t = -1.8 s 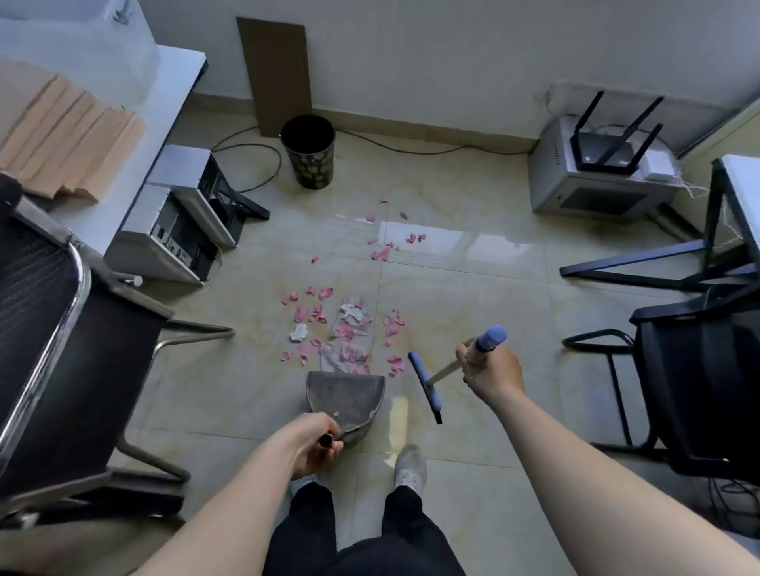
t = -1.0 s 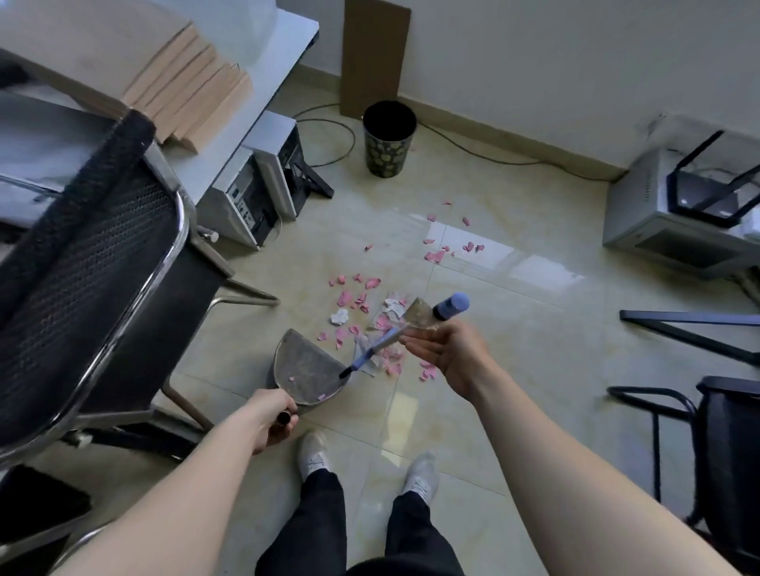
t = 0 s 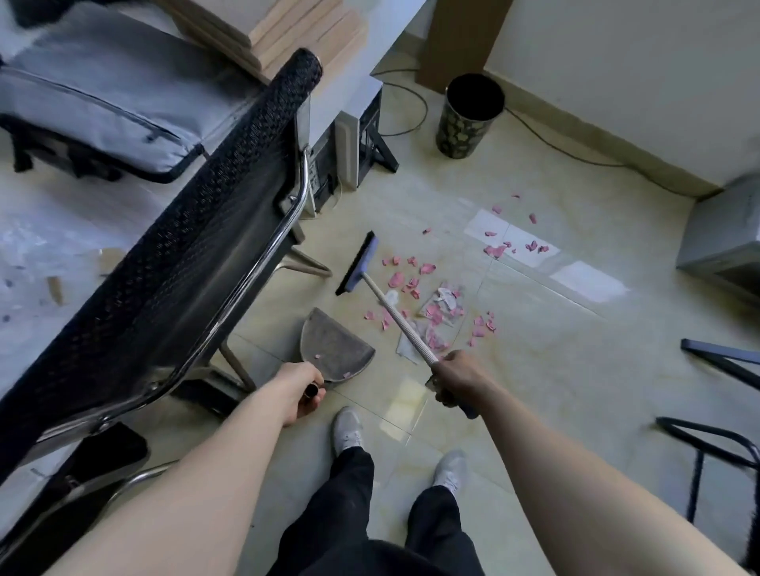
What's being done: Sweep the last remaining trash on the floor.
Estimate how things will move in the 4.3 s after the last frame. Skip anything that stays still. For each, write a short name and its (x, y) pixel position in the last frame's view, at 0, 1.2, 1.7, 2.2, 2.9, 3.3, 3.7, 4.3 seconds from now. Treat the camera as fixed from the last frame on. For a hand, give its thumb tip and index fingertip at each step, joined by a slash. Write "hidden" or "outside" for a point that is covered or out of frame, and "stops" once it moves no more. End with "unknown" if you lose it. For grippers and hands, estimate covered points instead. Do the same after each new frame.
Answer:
gray long-handled dustpan: (332, 349) (384, 346) (381, 338) (393, 338) (449, 369) (433, 370) (431, 360) (500, 390)
blue broom with white handle: (401, 322) (470, 333) (418, 304) (484, 319) (574, 373) (525, 368) (556, 402) (617, 413)
pile of pink petals and crumpled white paper: (433, 312) (433, 312) (433, 312) (458, 327) (523, 369) (546, 372) (560, 379) (586, 399)
left hand: (320, 383)/(323, 381) (337, 362)/(344, 375) (329, 370)/(337, 381) (345, 366)/(352, 378) (361, 371)/(362, 385) (347, 353)/(347, 364) (366, 358)/(365, 361) (430, 368)/(423, 366)
right hand: (442, 383)/(437, 389) (534, 357)/(533, 355) (470, 330)/(465, 327) (533, 369)/(522, 366) (621, 425)/(605, 427) (572, 420)/(561, 419) (625, 454)/(622, 440) (700, 473)/(683, 468)

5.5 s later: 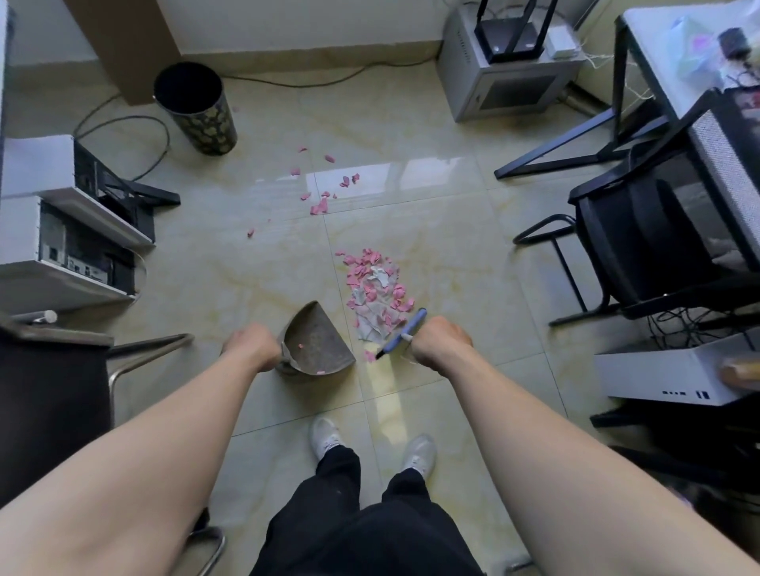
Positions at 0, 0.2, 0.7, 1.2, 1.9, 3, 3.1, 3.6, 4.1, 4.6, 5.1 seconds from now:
gray long-handled dustpan: (313, 344) (310, 345) (293, 346) (303, 337) (327, 342) (314, 359) (311, 361) (300, 363) (306, 332) (311, 318) (311, 313)
blue broom with white handle: (406, 337) (380, 326) (386, 311) (415, 307) (429, 315) (398, 338) (387, 346) (381, 348) (389, 287) (377, 313) (376, 282)
pile of pink petals and crumpled white paper: (375, 293) (365, 291) (354, 278) (354, 278) (354, 278) (354, 278) (354, 278) (354, 278) (352, 278) (358, 265) (358, 265)
left hand: (263, 351)/(257, 354) (255, 356)/(252, 359) (257, 354)/(251, 357) (245, 367)/(244, 371) (255, 370)/(245, 368) (260, 382)/(257, 379) (262, 380)/(261, 379) (245, 387)/(242, 381) (260, 348)/(252, 340) (267, 335)/(261, 330) (256, 334)/(250, 327)
right hand: (416, 345)/(428, 337) (405, 331)/(404, 338) (433, 310)/(431, 315) (415, 292)/(424, 299) (423, 308)/(450, 305) (415, 333)/(427, 337) (408, 337)/(418, 341) (406, 330)/(397, 337) (405, 279)/(409, 288) (396, 302)/(388, 308) (393, 279)/(398, 289)

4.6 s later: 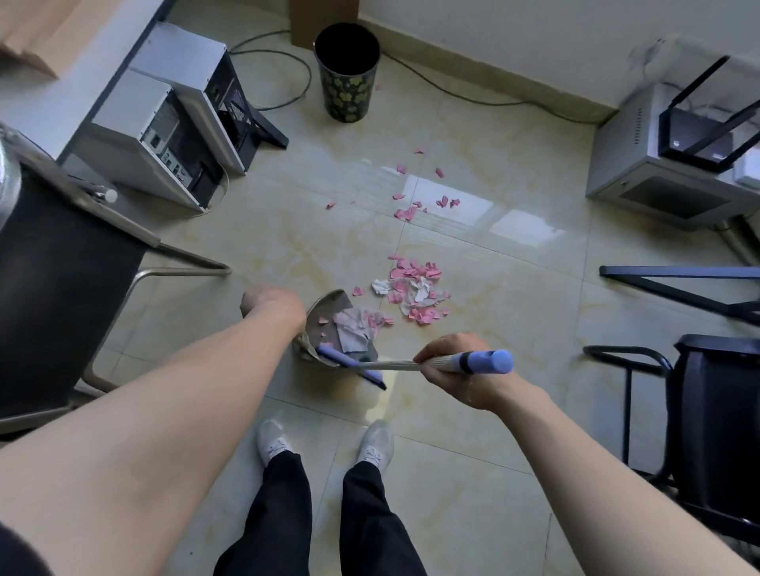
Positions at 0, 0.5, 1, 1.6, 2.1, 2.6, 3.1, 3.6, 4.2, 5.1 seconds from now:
gray long-handled dustpan: (334, 330) (336, 324) (337, 320) (330, 295) (317, 277) (336, 276) (330, 259) (317, 246) (362, 242) (411, 244)
blue broom with white handle: (404, 366) (421, 332) (411, 336) (400, 293) (378, 281) (376, 288) (395, 252) (356, 252) (453, 235) (469, 270)
pile of pink petals and crumpled white paper: (410, 293) (410, 293) (410, 293) (410, 293) (410, 293) (410, 293) (410, 293) (410, 293) (421, 229) (422, 244)
left hand: (280, 324)/(279, 314) (270, 318)/(270, 305) (270, 319)/(267, 306) (259, 285)/(256, 273) (268, 269)/(266, 261) (287, 267)/(279, 258) (256, 238)/(252, 227) (255, 220)/(253, 211) (310, 216)/(308, 208) (360, 201)/(358, 198)
right hand: (431, 367)/(419, 367) (440, 339)/(440, 353) (436, 329)/(434, 342) (414, 301)/(417, 316) (400, 282)/(401, 293) (387, 294)/(387, 302) (404, 254)/(414, 263) (368, 252)/(366, 261) (466, 227)/(468, 250) (480, 275)/(476, 281)

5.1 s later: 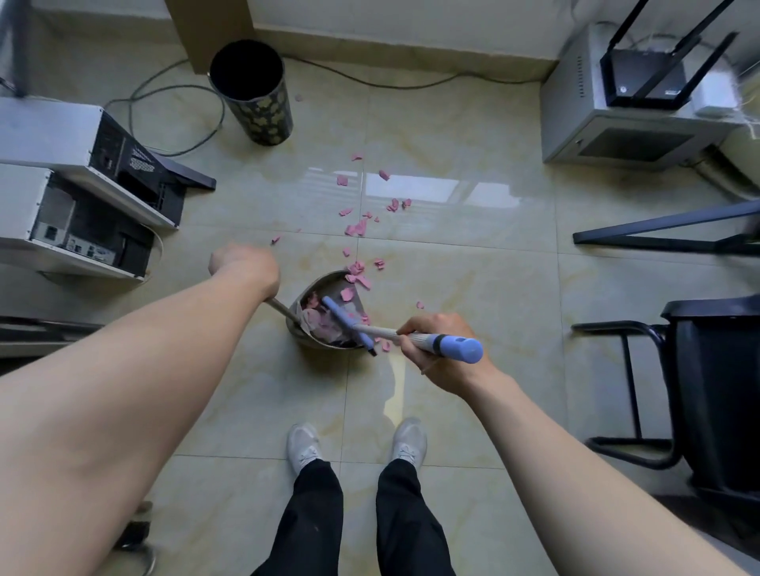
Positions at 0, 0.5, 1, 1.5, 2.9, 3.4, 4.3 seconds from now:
gray long-handled dustpan: (327, 312) (325, 328) (340, 342) (331, 350) (272, 385) (263, 389) (251, 394)
blue broom with white handle: (392, 335) (446, 326) (423, 363) (423, 368) (356, 399) (351, 398) (321, 410)
pile of pink petals and crumpled white paper: (331, 318) (332, 335) (342, 343) (336, 348) (302, 372) (301, 376) (290, 376)
left hand: (248, 286)/(252, 276) (234, 300)/(237, 288) (260, 321)/(263, 308) (247, 333)/(252, 323) (202, 387)/(207, 369) (198, 423)/(191, 444) (214, 424)/(210, 431)
right hand: (405, 339)/(403, 345) (460, 329)/(458, 344) (429, 363)/(434, 378) (446, 368)/(444, 382) (383, 404)/(380, 412) (375, 411)/(373, 422) (346, 415)/(336, 430)

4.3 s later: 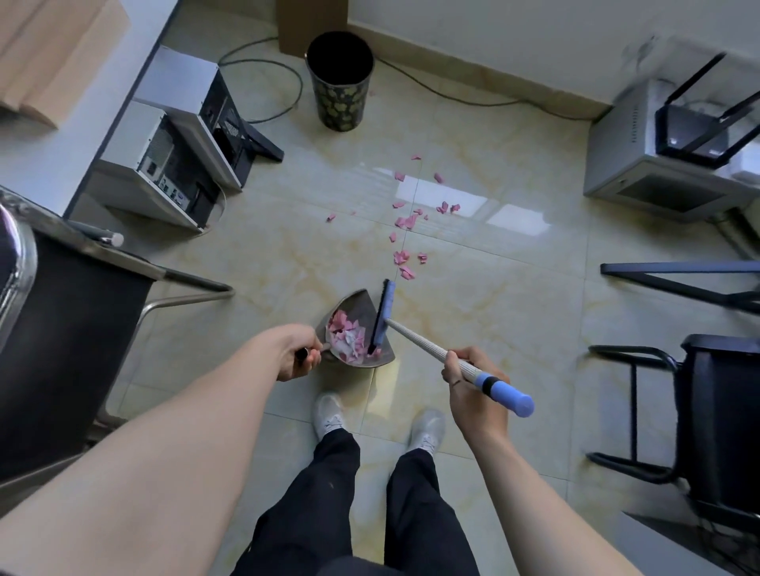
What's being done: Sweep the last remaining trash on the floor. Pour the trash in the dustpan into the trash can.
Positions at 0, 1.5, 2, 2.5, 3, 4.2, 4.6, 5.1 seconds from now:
gray long-handled dustpan: (354, 333) outside outside outside outside outside outside outside
blue broom with white handle: (432, 349) outside outside outside outside outside outside outside
pile of pink petals and crumpled white paper: (347, 338) (325, 100) (310, 41) (303, 15) (322, 39) (339, 81) stops
left hand: (317, 353)/(319, 356) (307, 19)/outside outside outside outside outside outside outside
right hand: (454, 357)/(446, 366) outside outside outside outside outside outside outside

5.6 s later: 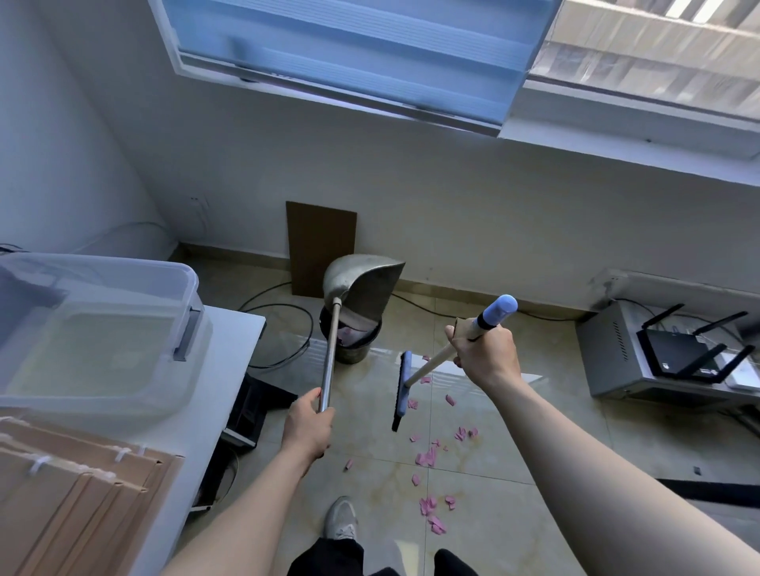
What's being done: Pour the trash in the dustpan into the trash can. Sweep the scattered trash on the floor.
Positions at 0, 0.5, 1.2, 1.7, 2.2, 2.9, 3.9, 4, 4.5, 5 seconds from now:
gray long-handled dustpan: (359, 286) (439, 325) (468, 453) (424, 481) (392, 475) (392, 383) (403, 365) (406, 370) (419, 457) (352, 562)
blue broom with white handle: (435, 362) (489, 421) (576, 558) (539, 524) (484, 492) (463, 341) (460, 358) (466, 367) (489, 480) (454, 523)
left hand: (328, 413)/(334, 396) (372, 437)/(373, 437) (401, 540)/(403, 545) (373, 549)/(375, 555) (363, 538)/(362, 547) (383, 417)/(384, 418) (392, 394)/(392, 392) (395, 399)/(396, 397) (390, 504)/(392, 508) outside
right hand: (455, 326)/(459, 347) (504, 368)/(508, 397) (577, 486)/(560, 495) (555, 505)/(540, 506) (506, 511)/(502, 510) (482, 381)/(476, 379) (497, 396)/(486, 395) (503, 407)/(494, 407) (534, 539)/(525, 539) outside

